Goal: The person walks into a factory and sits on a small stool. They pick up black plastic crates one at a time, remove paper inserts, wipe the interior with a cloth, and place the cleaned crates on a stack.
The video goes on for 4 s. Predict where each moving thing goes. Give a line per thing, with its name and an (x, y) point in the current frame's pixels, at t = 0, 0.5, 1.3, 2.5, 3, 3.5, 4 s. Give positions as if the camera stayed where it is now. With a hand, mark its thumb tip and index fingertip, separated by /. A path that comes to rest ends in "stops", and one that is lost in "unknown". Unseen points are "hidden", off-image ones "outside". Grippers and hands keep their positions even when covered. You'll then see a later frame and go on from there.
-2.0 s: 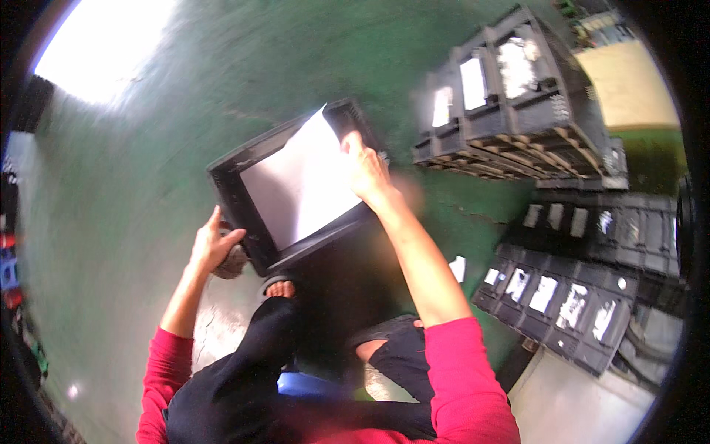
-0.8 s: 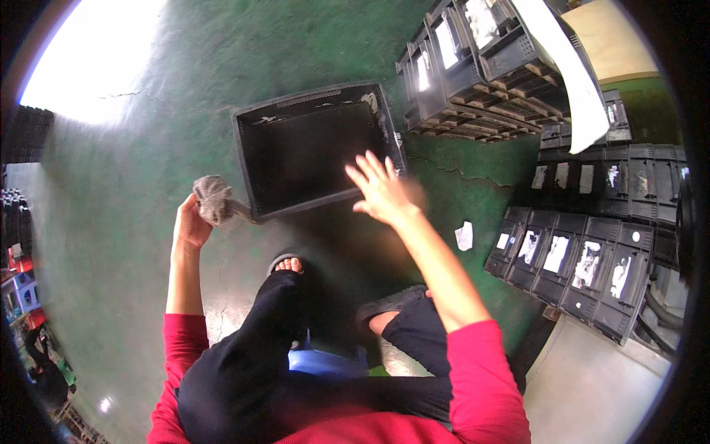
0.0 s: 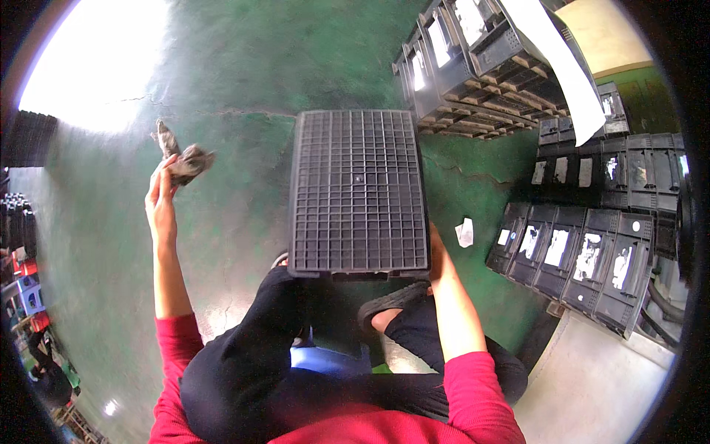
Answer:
black plastic crate with label residue: (358, 193) (368, 175) (374, 191) stops
gray cleaning cloth: (185, 159) (168, 182) (365, 177) (412, 226) (323, 189) (346, 245) (372, 234)
left hand: (174, 172)/(182, 164) (140, 136)/(150, 133) (311, 166)/(303, 143) (316, 163)/(315, 140) stops
right hand: (417, 216)/(402, 218) (387, 228)/(399, 211) (362, 189)/(365, 175) (409, 236)/(411, 234) (313, 205)/(306, 198) (340, 229)/(337, 230) (364, 242)/(362, 239)

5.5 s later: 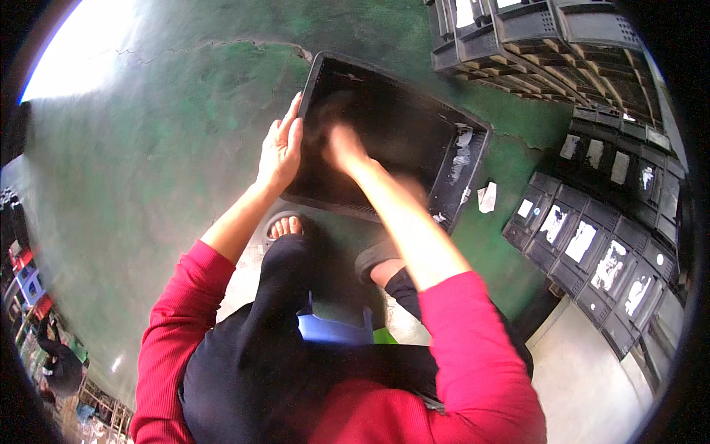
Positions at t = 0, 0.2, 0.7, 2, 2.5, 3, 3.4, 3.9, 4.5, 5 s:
gray cleaning cloth: (331, 120) (347, 95) (444, 138) (438, 168) (415, 172) (421, 195) (361, 203) (326, 61) (443, 209) (318, 129)
left hand: (299, 124)/(298, 97) (300, 123)/(297, 96) (301, 118)/(298, 92) (301, 116)/(298, 90) (299, 117)/(297, 91) (300, 116)/(295, 91) (290, 112)/(299, 102) (302, 125)/(299, 112) (309, 130)/(297, 99) (297, 116)/(336, 104)
right hand: (320, 101)/(316, 100) (359, 105)/(351, 94) (442, 171)/(445, 164) (473, 179)/(472, 166) (415, 178)/(413, 164) (435, 202)/(431, 197) (368, 216)/(357, 205) (348, 54)/(347, 43) (455, 202)/(462, 193) unknown

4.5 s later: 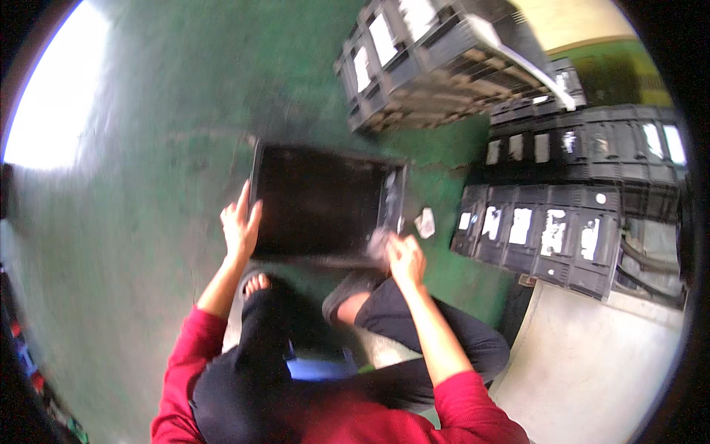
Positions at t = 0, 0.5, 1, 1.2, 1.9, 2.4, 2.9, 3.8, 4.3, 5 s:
black plastic crate with label residue: (326, 204) (326, 206) (326, 206) (326, 206) (326, 206) (326, 206) (324, 201) (124, 172) stops
white paper insert: (521, 61) (539, 66) (342, 269) (353, 229) (338, 209) (323, 206) (319, 203) (125, 170) stops
gray cleaning cloth: (383, 244) (265, 201) (163, 252) (156, 277) (192, 283) (195, 288) (206, 291) (207, 296) (201, 285) (234, 248)
black plastic crate: (472, 39) (472, 39) (472, 39) (472, 39) (472, 39) (472, 39) (472, 39) (472, 17) (477, 190) (337, 209)
left hand: (261, 204)/(248, 180) (249, 193)/(275, 180) (141, 252)/(162, 227) (140, 280)/(153, 251) (178, 287)/(192, 269) (179, 288)/(193, 273) (194, 292)/(207, 278) (195, 295)/(205, 267) (186, 287)/(200, 258) (231, 224)/(248, 224)
right hand: (391, 235)/(396, 227) (555, 103)/(578, 57) (373, 221)/(368, 212) (409, 191)/(407, 187) (325, 217)/(340, 190) (314, 226)/(314, 192) (388, 217)/(408, 203) (458, 14)/(479, 11) (548, 254)/(564, 224) (324, 215)/(343, 205)

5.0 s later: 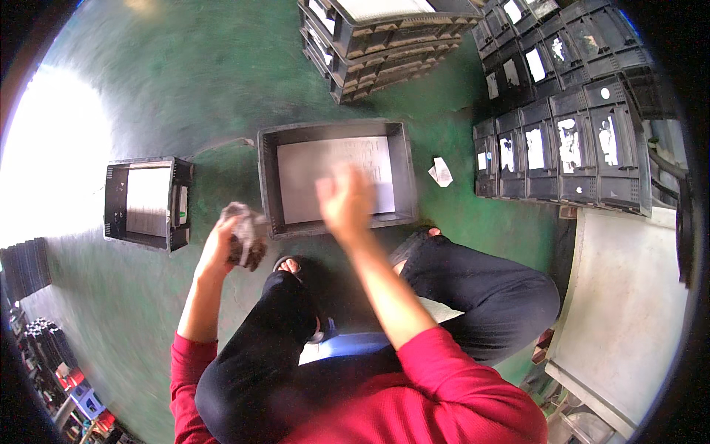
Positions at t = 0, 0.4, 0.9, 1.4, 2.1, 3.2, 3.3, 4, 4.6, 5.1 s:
gray cleaning cloth: (244, 235) (311, 210) (225, 236) hidden hidden hidden hidden (304, 245) (285, 245) (273, 243)
black plastic crate: (336, 178) (318, 163) (263, 169) (265, 160) (268, 163) (292, 186) stops
white paper insert: (335, 178) (319, 160) hidden hidden hidden (282, 188) (279, 187) outside (404, 8) (386, 12)
small white paper label: hidden (370, 152) (280, 159) (281, 154) (466, 129) (440, 171) stops
left hand: (235, 214)/(253, 212) (341, 197)/(327, 194) (256, 210)/(237, 198) (255, 192)/(228, 151) (254, 197)/(232, 156) (342, 236)/(335, 214) (338, 237)/(332, 217) (296, 215)/(303, 211) (272, 213)/(282, 209) (252, 213)/(262, 207)
right hand: (326, 187)/(341, 172) (398, 176)/(376, 180) (300, 135)/(301, 125) (307, 138)/(311, 133) (489, 129)/(491, 126) (322, 173)/(324, 169) (317, 176)/(318, 170) outside (399, 24)/(408, 13) (370, 30)/(378, 11)

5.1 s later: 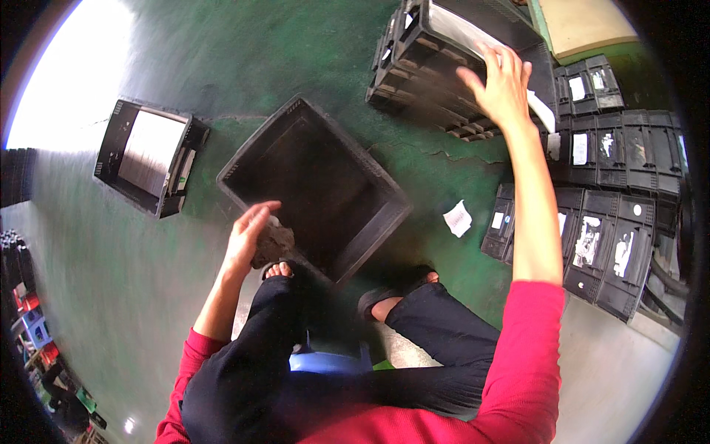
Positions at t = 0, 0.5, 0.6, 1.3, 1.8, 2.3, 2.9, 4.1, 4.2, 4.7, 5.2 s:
gray cleaning cloth: (273, 242) (200, 213) (212, 217) (152, 266) hidden (345, 185) (351, 178) (386, 221) (385, 217) (360, 174) (386, 217)
black plastic crate: (314, 191) (322, 196) (360, 192) (377, 191) (344, 182) (349, 187) (346, 183) (346, 189) (346, 188) (347, 188) (352, 188)
white paper insert: (488, 55) (503, 69) stops
left hand: (264, 209)/(276, 204) (174, 203)/(193, 192) (184, 206)/(205, 197) (84, 227)/(93, 200) unknown
right hand: (461, 64)/(476, 48) (369, 229)/(380, 228) (439, 207)/(431, 217) (446, 229)/(437, 222) (346, 244)/(353, 233) (389, 228)/(392, 214) (370, 187)/(367, 172) (385, 240)/(375, 235) (369, 238)/(362, 232) (370, 171)/(369, 162) (398, 237)/(399, 236)

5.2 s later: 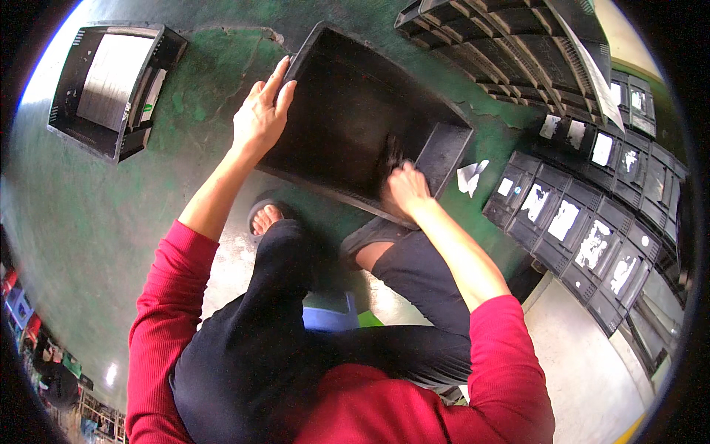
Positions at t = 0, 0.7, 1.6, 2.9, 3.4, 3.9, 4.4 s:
gray cleaning cloth: (394, 161) (370, 192) (262, 120) (439, 82) (466, 105) (428, 194) (429, 161)
black plastic crate: (364, 124) (363, 123) (362, 129) (369, 122) (378, 127) (377, 127) (375, 100)
left hand: (290, 84)/(284, 59) (289, 83)/(283, 60) (276, 107)/(283, 86) (297, 98)/(282, 64) (297, 95)/(286, 61) (298, 90)/(285, 60) (325, 56)/outside
right hand: (402, 185)/(402, 182) (385, 201)/(385, 206) (250, 139)/(246, 134) (448, 71)/(449, 65) (466, 103)/(472, 89) (429, 203)/(435, 186) (431, 172)/(428, 153)

